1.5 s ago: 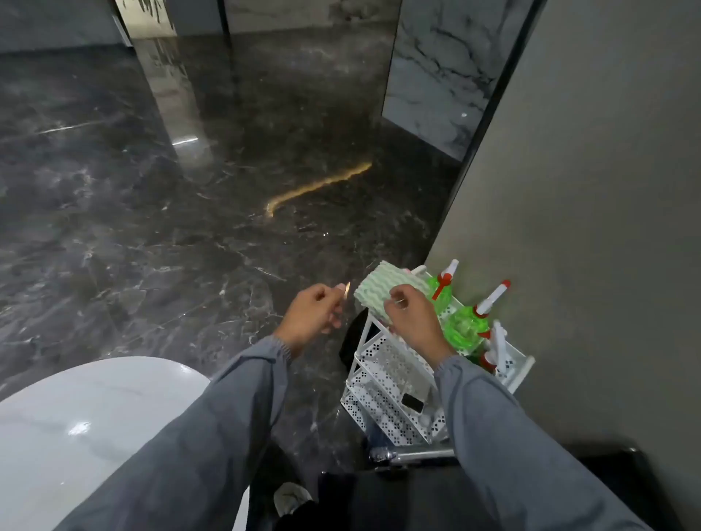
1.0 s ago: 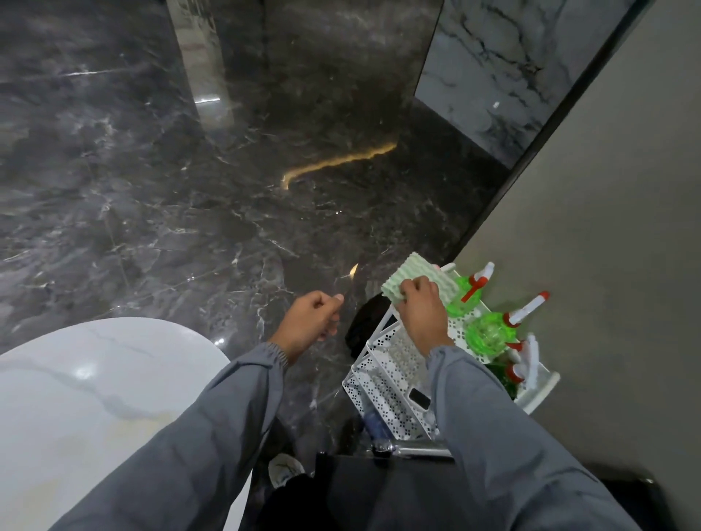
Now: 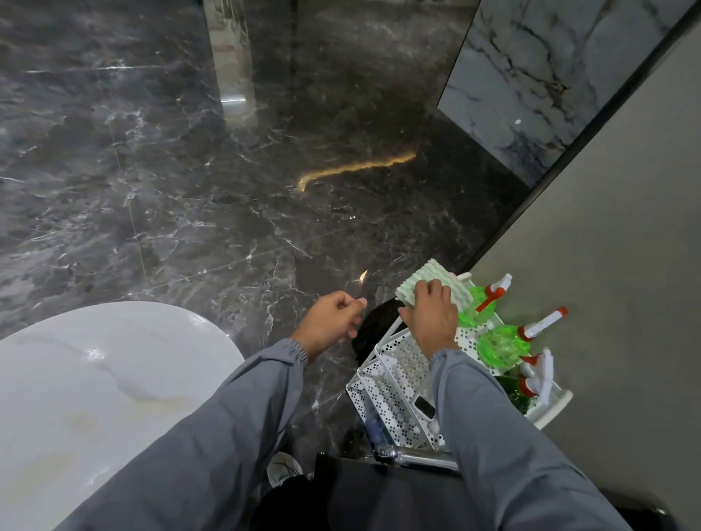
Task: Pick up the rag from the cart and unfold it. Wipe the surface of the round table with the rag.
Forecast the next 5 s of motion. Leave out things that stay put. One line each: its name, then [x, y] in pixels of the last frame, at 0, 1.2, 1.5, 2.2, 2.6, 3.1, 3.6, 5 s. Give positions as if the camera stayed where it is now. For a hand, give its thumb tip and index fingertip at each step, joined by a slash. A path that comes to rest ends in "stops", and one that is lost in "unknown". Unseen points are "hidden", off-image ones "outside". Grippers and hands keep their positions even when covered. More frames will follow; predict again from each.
green and white striped rag: [435, 287] [170, 368] [81, 448] [122, 499] [174, 516] [178, 510] [202, 450] [211, 436]
left hand: [364, 301]/[358, 317] [143, 386]/[139, 370] [61, 482]/[54, 483] outside outside outside outside outside
right hand: [406, 309]/[421, 295] [185, 349]/[180, 350] [117, 418]/[109, 417] [158, 458]/[135, 467] [212, 483]/[204, 487] outside/[133, 524] [192, 473]/[167, 454] [195, 463]/[172, 444]

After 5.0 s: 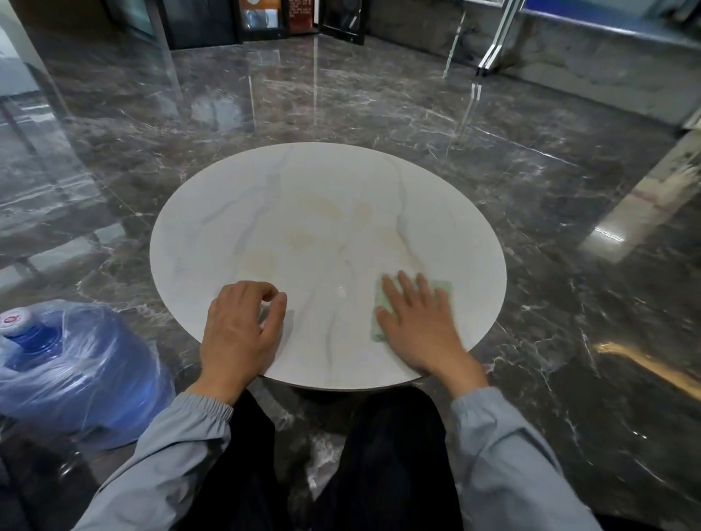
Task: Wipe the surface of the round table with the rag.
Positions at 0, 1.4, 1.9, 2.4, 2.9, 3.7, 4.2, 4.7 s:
green and white striped rag: [413, 310] [314, 318] [364, 286] [384, 276] [324, 299] [310, 307] [384, 275] [384, 272]
left hand: [279, 297]/[273, 302] [240, 296]/[245, 291] [230, 295]/[236, 290] [222, 292]/[230, 289] [241, 292]/[246, 294] [251, 293]/[251, 295] [243, 293]/[248, 297] [235, 296]/[245, 300]
right hand: [382, 307]/[387, 274] [281, 325]/[283, 285] [336, 287]/[342, 257] [359, 278]/[365, 250] [301, 301]/[299, 267] [285, 313]/[283, 277] [361, 275]/[368, 248] [364, 272]/[368, 248]

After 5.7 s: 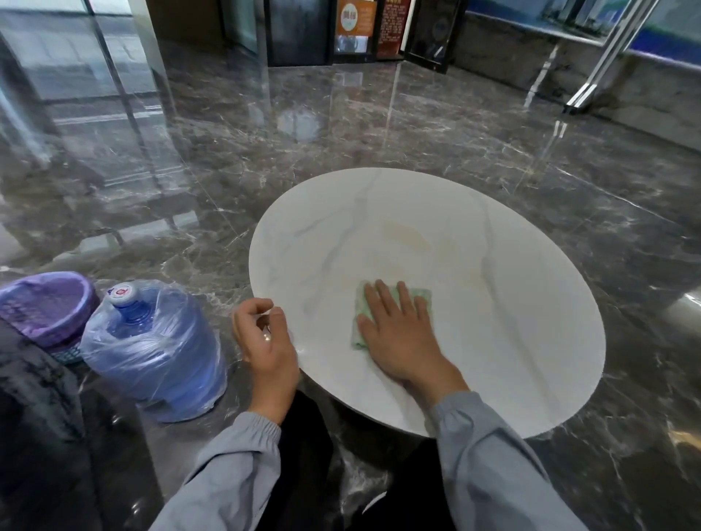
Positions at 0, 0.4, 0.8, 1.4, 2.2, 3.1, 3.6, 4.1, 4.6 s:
green and white striped rag: [392, 317] [412, 305] [334, 322] [311, 302] [354, 286] [336, 268] [370, 256] [365, 339] [293, 257]
left hand: [275, 310]/[272, 303] [265, 303]/[262, 298] [257, 279]/[266, 271] [246, 280]/[256, 267] [249, 278]/[259, 266] [242, 281]/[244, 264] [247, 278]/[251, 262] [261, 277]/[266, 264] [257, 276]/[263, 268]
right hand: [365, 313]/[371, 281] [390, 304]/[393, 275] [305, 327]/[304, 293] [283, 310]/[282, 281] [332, 289]/[330, 260] [309, 271]/[310, 243] [346, 255]/[350, 234] [341, 354]/[330, 316] [265, 260]/[264, 237]

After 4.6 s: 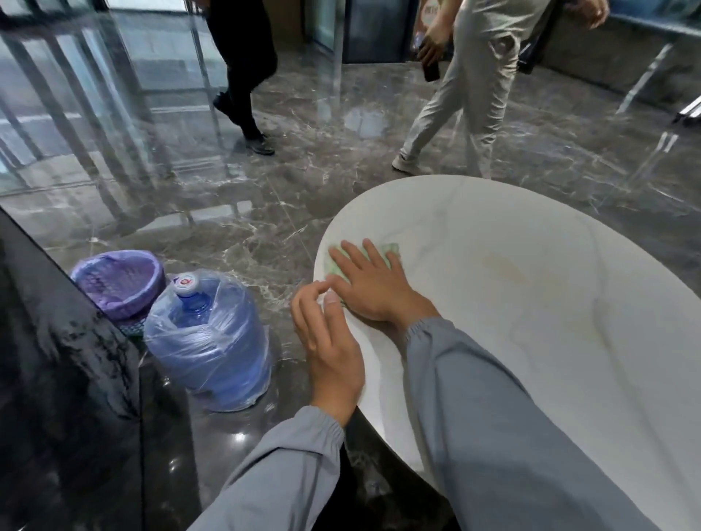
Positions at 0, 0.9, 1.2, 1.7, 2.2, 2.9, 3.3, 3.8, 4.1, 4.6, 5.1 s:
green and white striped rag: [363, 273] [346, 267] [361, 288] [489, 453] [364, 290] [462, 435] [344, 274] [434, 404] [599, 435] [605, 494] [561, 470]
left hand: [328, 298]/[334, 288] [323, 301]/[328, 289] [326, 300]/[329, 288] [333, 307]/[341, 298] [331, 299]/[337, 294] [313, 300]/[326, 292] [306, 299]/[312, 287] [319, 300]/[322, 288] [374, 304]/[372, 295] [458, 380]/[449, 365] [467, 390]/[455, 381]
right hand: [332, 274]/[333, 247] [317, 273]/[315, 246] [331, 292]/[327, 263] [455, 465]/[443, 400] [328, 293]/[330, 264] [431, 453]/[415, 395] [315, 278]/[311, 250] [407, 420]/[392, 368] [564, 431]/[554, 375] [569, 493]/[554, 426] [522, 470]/[516, 406]

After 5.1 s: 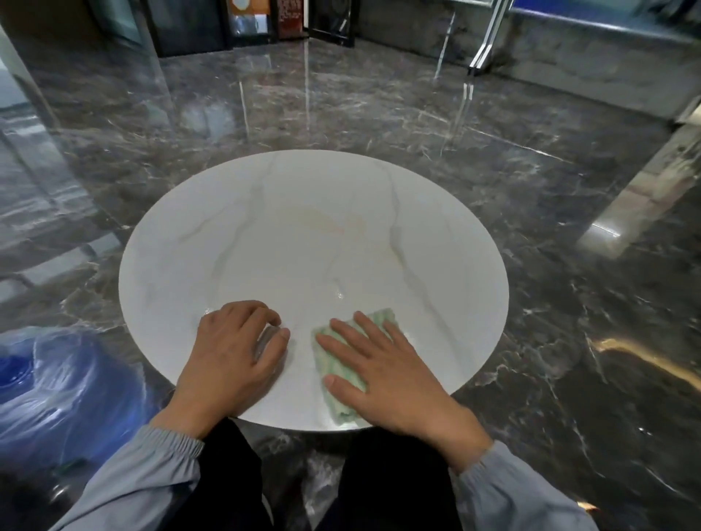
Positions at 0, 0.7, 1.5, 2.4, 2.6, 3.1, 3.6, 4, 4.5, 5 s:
green and white striped rag: [360, 362] [332, 301] [453, 253] [352, 253] [282, 275] [451, 261] [419, 330] [392, 356] [431, 344] [432, 372]
left hand: [278, 334]/[274, 331] [282, 335]/[277, 332] [281, 334]/[278, 332] [278, 332]/[279, 332] [272, 335]/[271, 336] [272, 337]/[275, 338] [286, 345]/[290, 341] [293, 349]/[297, 345] stops
right hand: [331, 376]/[322, 330] [300, 309]/[298, 275] [431, 256]/[435, 236] [328, 260]/[329, 235] [261, 293]/[254, 264] [427, 269]/[430, 246] [404, 344]/[392, 307] [369, 380]/[358, 335] [408, 356]/[400, 317] [422, 390]/[407, 351]

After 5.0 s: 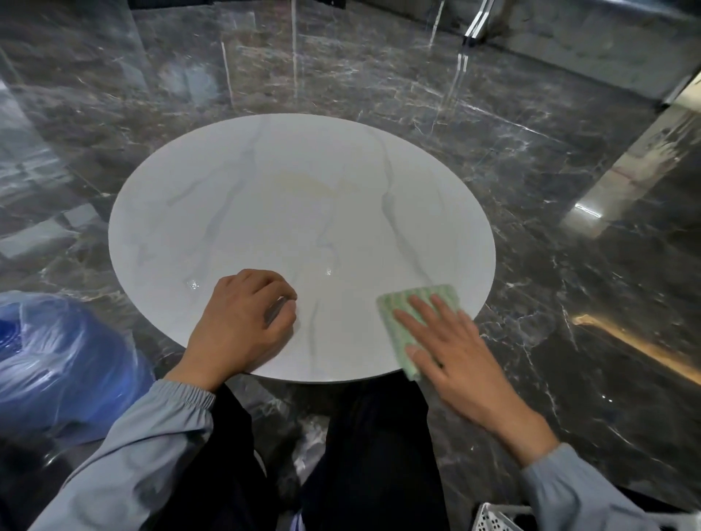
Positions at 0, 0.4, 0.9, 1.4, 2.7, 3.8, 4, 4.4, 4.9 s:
green and white striped rag: [422, 328] [391, 320] [469, 218] [406, 193] [423, 251] [445, 186] [448, 187] [466, 233] [430, 308]
left hand: [285, 304]/[289, 304] [298, 306]/[301, 300] [331, 295]/[330, 283] [325, 290]/[328, 281] [336, 282]/[334, 274] [335, 282]/[333, 275] [335, 282]/[334, 272] [335, 284]/[335, 274] [322, 286]/[320, 275]
right hand: [413, 344]/[398, 310] [377, 337]/[361, 298] [448, 216]/[452, 205] [389, 198]/[385, 180] [406, 261]/[397, 233] [427, 190]/[428, 176] [430, 192]/[431, 177] [452, 226]/[445, 226] [405, 317]/[398, 281]

